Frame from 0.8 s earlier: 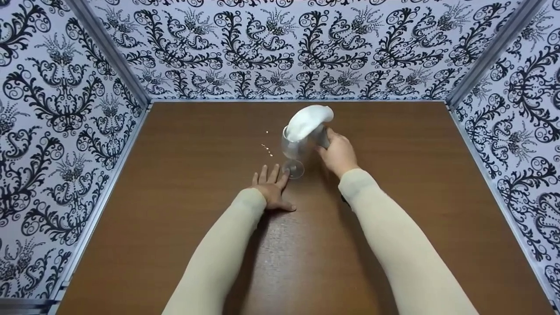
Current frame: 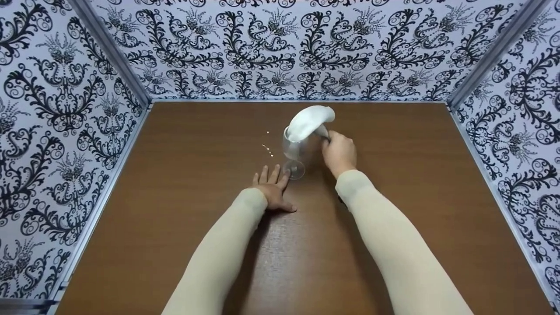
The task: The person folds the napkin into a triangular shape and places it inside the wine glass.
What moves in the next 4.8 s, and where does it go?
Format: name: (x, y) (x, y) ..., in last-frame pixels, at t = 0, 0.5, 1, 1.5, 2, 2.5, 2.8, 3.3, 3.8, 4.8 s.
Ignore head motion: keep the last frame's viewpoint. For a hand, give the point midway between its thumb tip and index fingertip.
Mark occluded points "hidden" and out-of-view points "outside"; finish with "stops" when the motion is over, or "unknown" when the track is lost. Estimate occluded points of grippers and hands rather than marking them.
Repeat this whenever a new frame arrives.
white cloth napkin: (307, 123) (309, 121) (333, 116) (328, 116) (326, 102) (317, 121) (307, 122) (295, 129) stops
left hand: (294, 192) (305, 193) (336, 134) (323, 131) (322, 121) (313, 107) (300, 105) (277, 103) (264, 120) (268, 126)
right hand: (327, 142) (333, 138) (334, 146) (330, 140) (334, 140) (335, 139) (336, 138) (339, 133) (339, 134) (317, 125)

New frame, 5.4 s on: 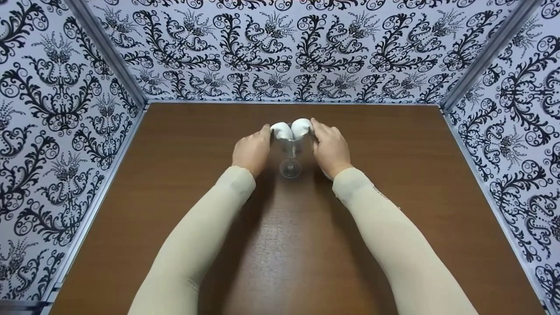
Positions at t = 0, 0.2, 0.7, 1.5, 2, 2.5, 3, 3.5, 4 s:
left hand: (267, 135) (267, 141) (270, 148) stops

